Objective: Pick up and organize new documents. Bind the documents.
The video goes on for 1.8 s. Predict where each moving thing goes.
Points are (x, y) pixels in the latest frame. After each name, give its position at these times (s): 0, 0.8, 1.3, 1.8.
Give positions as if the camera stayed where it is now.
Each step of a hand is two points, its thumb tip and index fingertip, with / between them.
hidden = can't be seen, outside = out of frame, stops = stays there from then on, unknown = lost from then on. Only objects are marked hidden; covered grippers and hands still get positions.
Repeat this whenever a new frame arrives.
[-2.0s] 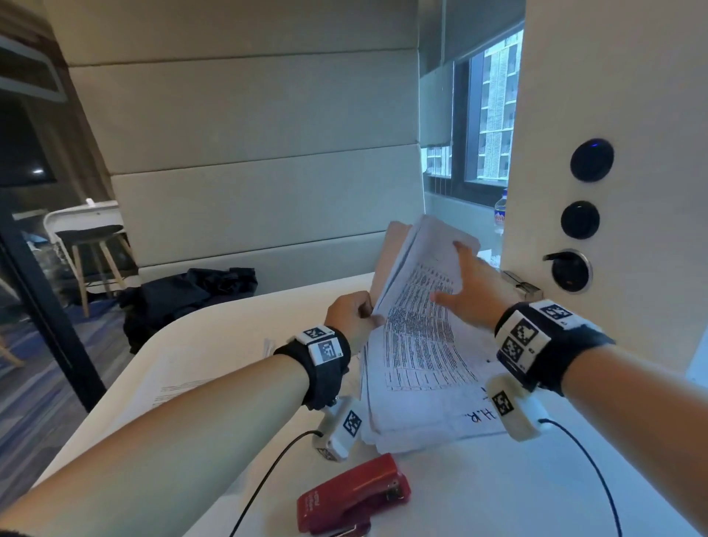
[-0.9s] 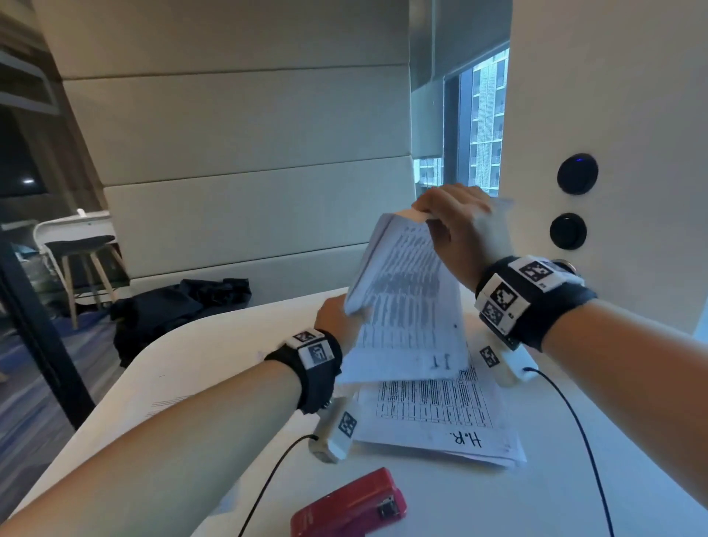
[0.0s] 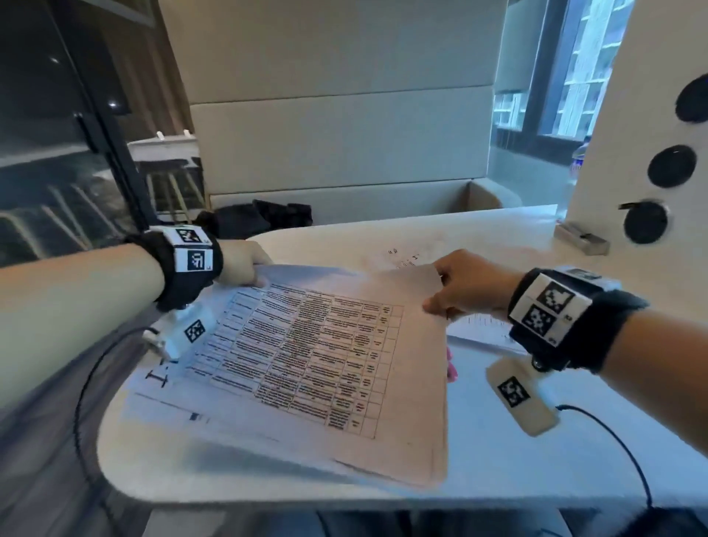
paper stack marked I.T: (304, 365) (314, 397) (316, 432) (316, 432)
red stapler: (451, 365) (468, 355) (495, 343) (434, 371)
left hand: (268, 285)/(257, 289) (270, 329)/(265, 324) (415, 422)/(415, 345) (415, 440)/(409, 341)
right hand: (428, 310)/(423, 298) (492, 367)/(474, 354) (476, 342)/(484, 331) (438, 383)/(444, 366)

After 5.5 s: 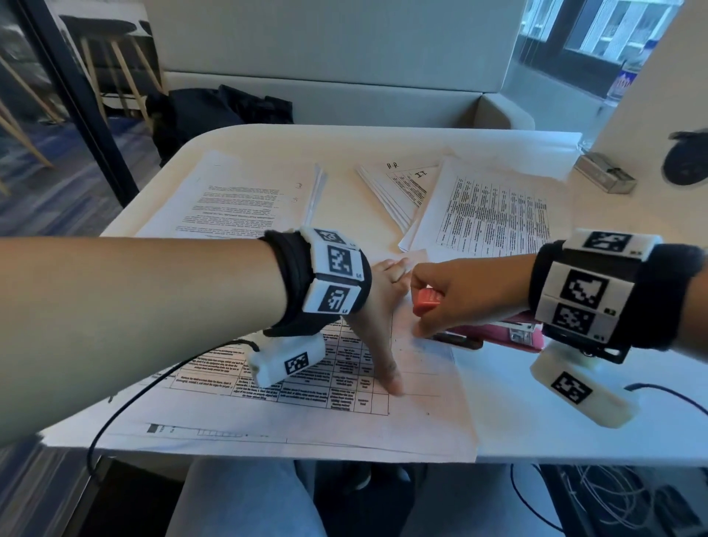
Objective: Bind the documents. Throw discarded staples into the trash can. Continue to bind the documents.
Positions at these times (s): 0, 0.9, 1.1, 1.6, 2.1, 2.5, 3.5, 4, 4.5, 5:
red stapler: (470, 323) (442, 310) (442, 309) (444, 311) hidden hidden hidden hidden hidden (456, 284)
left hand: (390, 365)/(406, 264) (403, 351)/(411, 336) (407, 341)/(412, 341) (397, 335)/(390, 339) unknown
right hand: (410, 332)/(422, 307) (422, 349)/(409, 306) (424, 351)/(407, 307) (425, 353)/(418, 310) unknown

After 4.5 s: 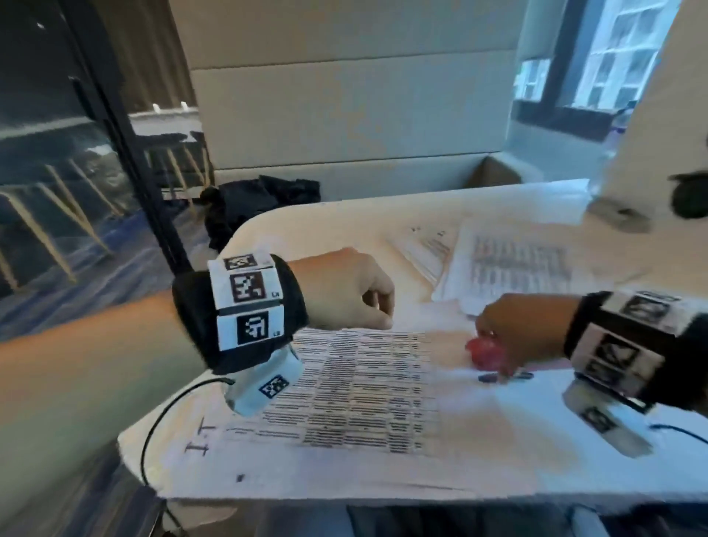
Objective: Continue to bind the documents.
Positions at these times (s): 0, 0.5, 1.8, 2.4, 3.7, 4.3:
red stapler: hidden (494, 331) (454, 347) (453, 337) (481, 344) (475, 354)

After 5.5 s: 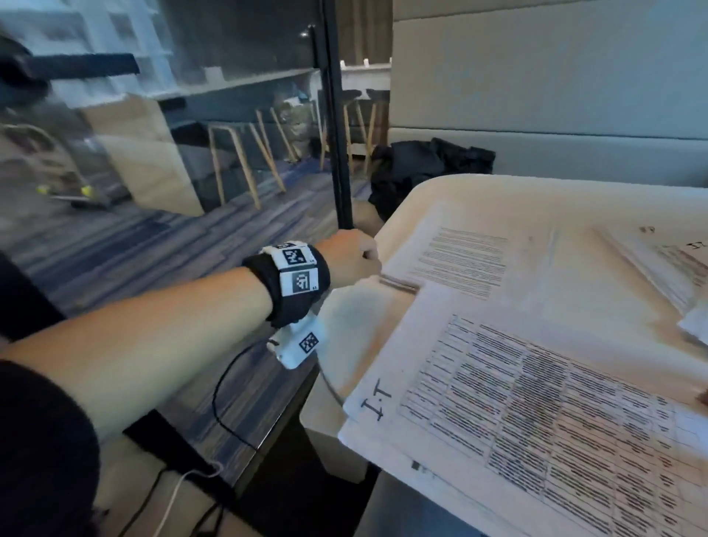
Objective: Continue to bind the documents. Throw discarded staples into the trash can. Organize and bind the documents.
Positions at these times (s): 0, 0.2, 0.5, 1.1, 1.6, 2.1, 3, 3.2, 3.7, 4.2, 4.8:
paper stack marked I.T: (537, 410) (537, 410) (537, 410) (537, 410) (537, 410) (537, 410) (544, 362) (630, 273) outside outside outside

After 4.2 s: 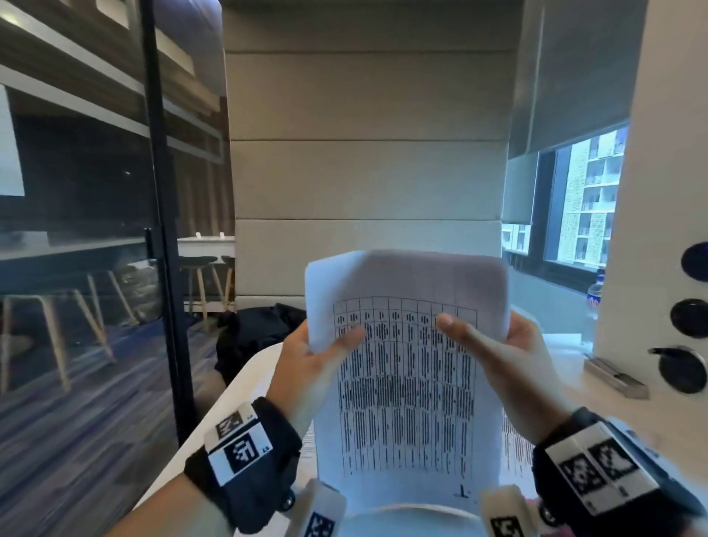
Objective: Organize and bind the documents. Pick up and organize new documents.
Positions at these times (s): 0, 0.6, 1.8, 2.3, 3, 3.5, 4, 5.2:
paper stack marked I.T: (406, 376) (413, 382) (402, 423) (464, 432) (443, 437) (292, 378) (293, 427) (330, 458)
paper stack marked H.R.: (518, 454) (518, 454) (518, 454) (518, 454) (518, 454) (518, 454) (518, 454) (548, 412)
red stapler: outside outside (560, 344) (488, 251) (507, 246) (446, 454) outside outside
left hand: (361, 329)/(360, 308) (367, 361)/(366, 343) (344, 403)/(347, 393) (391, 421)/(367, 461) (367, 405)/(359, 448) (258, 362)/(246, 369) (263, 427)/(262, 415) (466, 439)/(466, 416)
right hand: (441, 323)/(441, 316) (450, 360)/(452, 345) (550, 330)/(539, 341) (474, 230)/(461, 231) (514, 202)/(493, 230) (418, 475)/(432, 458) outside (533, 528)/(510, 473)

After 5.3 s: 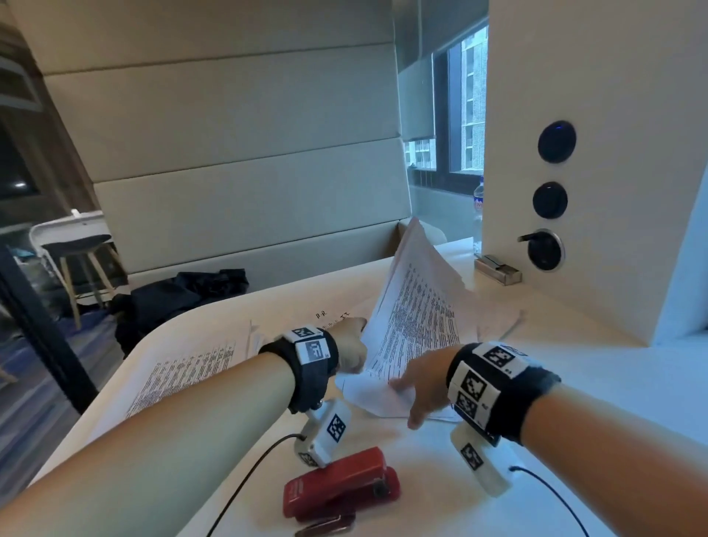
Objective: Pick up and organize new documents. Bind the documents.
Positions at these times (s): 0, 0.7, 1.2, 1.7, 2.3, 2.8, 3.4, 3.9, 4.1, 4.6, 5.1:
paper stack marked H.R.: (415, 319) (333, 277) (228, 317) (178, 513) outside outside stops
red stapler: (340, 487) (340, 487) (340, 487) (370, 477) (420, 444) (411, 422) (374, 462) (371, 470) (369, 471) (348, 485) (346, 487)
left hand: (356, 360)/(363, 330) (256, 283)/(259, 279) (207, 233)/(229, 232) (175, 410)/(158, 410) (220, 453)/(202, 456) outside/(336, 433) outside/(336, 427) outside/(335, 429) outside/(335, 428) outside/(348, 440) outside/(353, 456)
right hand: (408, 422)/(396, 380) (429, 229)/(444, 229) (371, 283)/(364, 269) (347, 496)/(335, 469) (423, 454)/(428, 432) (391, 424)/(404, 410) (374, 482)/(372, 455) (374, 489)/(366, 464) (374, 488)/(365, 464) (349, 504)/(323, 465) (343, 516)/(322, 475)

